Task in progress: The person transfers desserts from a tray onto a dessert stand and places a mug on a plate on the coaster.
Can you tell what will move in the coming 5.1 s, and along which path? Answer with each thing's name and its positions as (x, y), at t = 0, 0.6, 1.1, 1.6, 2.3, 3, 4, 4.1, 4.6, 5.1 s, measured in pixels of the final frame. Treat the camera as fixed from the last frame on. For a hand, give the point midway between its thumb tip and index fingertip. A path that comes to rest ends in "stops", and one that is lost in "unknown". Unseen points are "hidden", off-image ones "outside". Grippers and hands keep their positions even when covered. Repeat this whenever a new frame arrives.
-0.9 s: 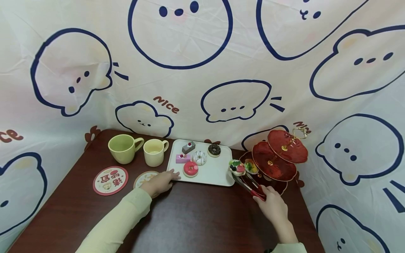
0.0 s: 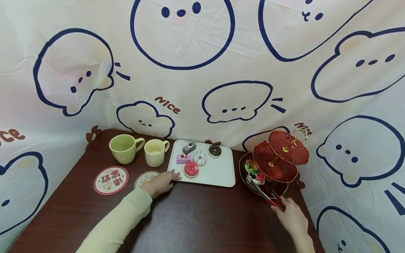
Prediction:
metal tongs with red handles: (268, 195) (274, 196) (275, 196) (274, 197) (274, 198) (279, 201) (248, 187) (243, 184) (222, 180) (210, 180)
small round cake with red and green fruit: (256, 178) (262, 182) stops
right hand: (272, 202) (278, 205) (279, 205) (279, 205) (279, 207) (283, 211) (253, 194) (248, 192) (225, 187) (213, 186)

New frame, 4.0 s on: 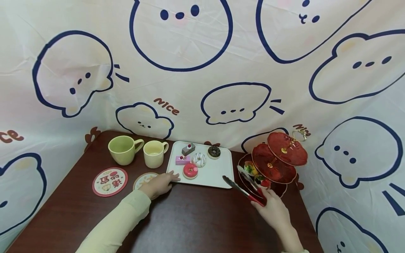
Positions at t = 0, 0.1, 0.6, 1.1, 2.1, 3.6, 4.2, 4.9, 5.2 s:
metal tongs with red handles: (247, 188) (242, 185) (221, 181) (209, 181) (207, 181) (222, 174) (236, 174) (257, 171) (265, 173)
pink frosted donut: (190, 171) (190, 171) (190, 171) (190, 171) (189, 171) (204, 161) (218, 160) (240, 154) (247, 156)
right hand: (252, 195) (247, 193) (224, 188) (212, 187) (210, 185) (226, 180) (241, 180) (262, 179) (270, 181)

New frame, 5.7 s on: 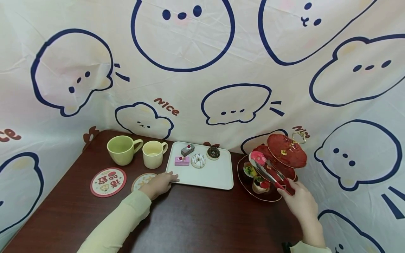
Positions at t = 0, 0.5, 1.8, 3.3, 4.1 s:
metal tongs with red handles: (275, 176) (278, 179) (275, 178) (243, 170) (221, 171)
right hand: (280, 185) (283, 187) (281, 186) (249, 178) (227, 179)

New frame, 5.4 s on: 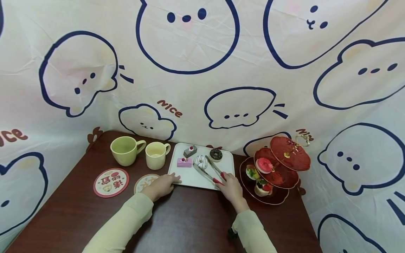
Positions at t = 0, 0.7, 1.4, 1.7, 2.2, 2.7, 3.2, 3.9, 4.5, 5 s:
metal tongs with red handles: (211, 172) (212, 173) (220, 174) (223, 173) (226, 174) (230, 175) (242, 175) (257, 179) (271, 186) (282, 190)
white donut with chocolate stripes: (201, 162) (202, 162) (208, 163) (209, 162) (211, 162) (214, 162) (224, 161) (240, 163) (254, 168) (265, 170)
right hand: (215, 178) (216, 178) (223, 178) (227, 178) (230, 179) (235, 179) (246, 180) (262, 187) (276, 194) (286, 197)

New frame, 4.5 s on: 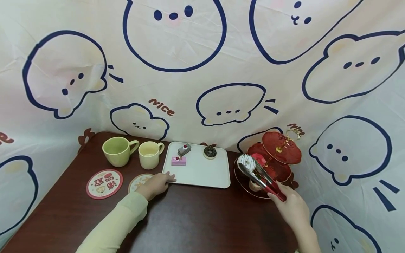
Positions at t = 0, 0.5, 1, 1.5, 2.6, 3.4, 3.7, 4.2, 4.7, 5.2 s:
metal tongs with red handles: (263, 181) (274, 184) (285, 188) (292, 188) (294, 181) (290, 175) (288, 174) (288, 173) (290, 174) (293, 176)
white donut with chocolate stripes: (246, 164) (257, 165) (269, 170) (277, 170) (280, 165) (277, 163) (275, 162) stops
right hand: (268, 188) (279, 191) (290, 195) (297, 196) (299, 187) (294, 181) (291, 180) (291, 179) (294, 179) (298, 183)

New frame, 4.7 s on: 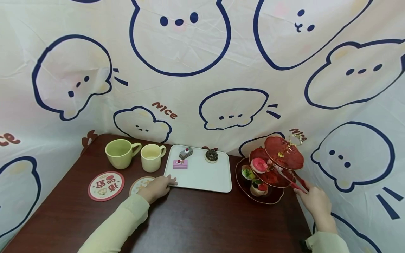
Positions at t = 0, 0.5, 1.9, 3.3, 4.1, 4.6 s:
metal tongs with red handles: (292, 179) (295, 181) (299, 193) (263, 177) (234, 171) (227, 170)
right hand: (297, 184) (300, 188) (305, 200) (269, 185) (240, 178) (232, 178)

